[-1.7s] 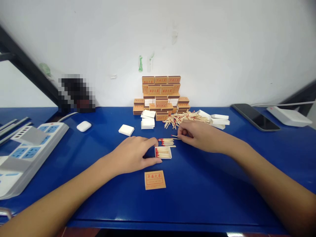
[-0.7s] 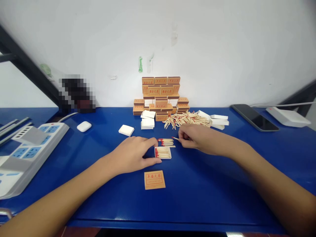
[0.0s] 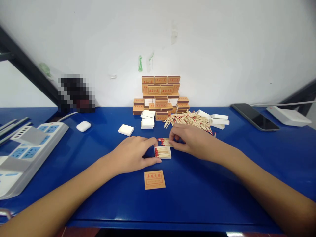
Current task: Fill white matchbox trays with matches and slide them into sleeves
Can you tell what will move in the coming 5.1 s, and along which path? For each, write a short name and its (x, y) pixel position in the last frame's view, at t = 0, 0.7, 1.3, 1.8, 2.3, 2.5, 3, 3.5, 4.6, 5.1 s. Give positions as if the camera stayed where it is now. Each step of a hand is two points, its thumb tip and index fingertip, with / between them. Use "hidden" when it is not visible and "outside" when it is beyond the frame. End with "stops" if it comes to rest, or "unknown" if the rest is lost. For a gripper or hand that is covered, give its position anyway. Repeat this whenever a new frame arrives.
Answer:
red-tipped wooden match: hidden hidden (187, 137) (181, 134) (171, 135) (168, 136) hidden hidden hidden hidden
bunch of red-tipped matches: (166, 142) (166, 142) (166, 142) (166, 142) (166, 142) (166, 142) (166, 142) (166, 141) (169, 137) (163, 149)
right hand: (170, 141)/(174, 143) (169, 141)/(171, 145) (186, 133)/(190, 135) (181, 135)/(184, 137) (170, 133)/(170, 137) (168, 135)/(170, 137) (169, 147)/(165, 138) (168, 142)/(169, 142) (175, 135)/(178, 141) (168, 149)/(170, 154)

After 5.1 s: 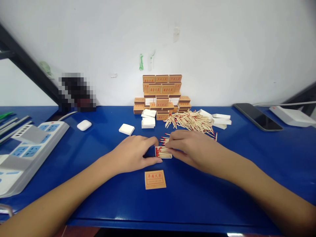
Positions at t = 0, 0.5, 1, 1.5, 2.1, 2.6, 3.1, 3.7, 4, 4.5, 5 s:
right hand: (169, 149)/(171, 155) (166, 152)/(168, 155) (167, 150)/(169, 154) (165, 152)/(163, 156) (169, 148)/(169, 152) (172, 149)/(174, 154) (168, 146)/(170, 152) (168, 147)/(168, 150) (166, 150)/(169, 152) (167, 151)/(172, 156) (173, 138)/(172, 141)

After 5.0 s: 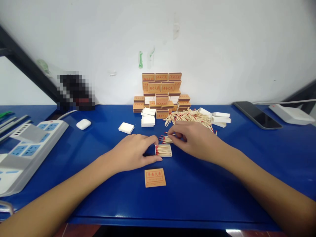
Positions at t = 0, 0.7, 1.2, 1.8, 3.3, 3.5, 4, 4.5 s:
few red-tipped matches: (166, 141) (167, 141) (170, 143) (170, 144) (163, 147) stops
right hand: (173, 136)/(171, 139) (170, 141)/(171, 142) (172, 143)/(178, 146) (173, 145)/(179, 149) (172, 144)/(172, 147) (167, 145)/(168, 147) (166, 146)/(169, 147) (167, 146)/(170, 150)

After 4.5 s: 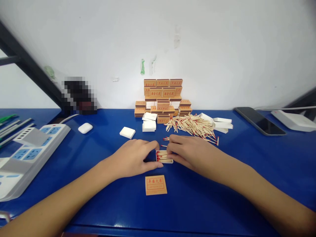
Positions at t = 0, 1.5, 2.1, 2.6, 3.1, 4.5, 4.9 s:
red-tipped wooden match: (164, 145) (164, 145) (164, 145) (164, 145) (164, 145) (165, 154) (164, 156)
red-tipped wooden match: hidden hidden hidden (171, 151) (173, 150) (164, 155) (164, 158)
right hand: (169, 153)/(172, 156) (169, 150)/(172, 154) (170, 153)/(171, 159) (171, 151)/(173, 155) (178, 151)/(181, 153) (172, 157)/(173, 158) (168, 160)/(172, 162)

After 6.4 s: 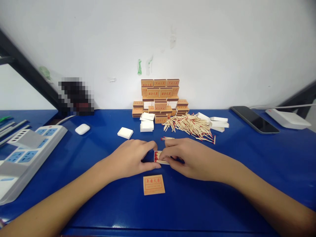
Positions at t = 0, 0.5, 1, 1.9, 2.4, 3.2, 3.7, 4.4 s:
red-tipped wooden match: (162, 162) (163, 163) (163, 163) (174, 147) (162, 155) hidden hidden hidden
right hand: (168, 159)/(165, 168) (171, 160)/(162, 170) (172, 160)/(165, 171) (179, 147)/(182, 150) (166, 155)/(168, 157) (170, 142)/(169, 146) (172, 140)/(171, 142) (177, 139)/(177, 142)

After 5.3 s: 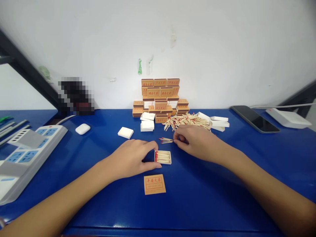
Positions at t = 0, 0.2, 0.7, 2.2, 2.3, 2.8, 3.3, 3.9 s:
small bunch of red-tipped matches: (166, 140) (167, 140) (166, 140) (170, 148) (171, 147) (171, 146) (164, 153) (163, 154)
right hand: (179, 141)/(179, 144) (179, 141)/(178, 145) (171, 142)/(171, 139) (175, 146)/(179, 150) (175, 145)/(178, 150) (176, 144)/(180, 148) (169, 151)/(169, 153) (167, 151)/(168, 152)

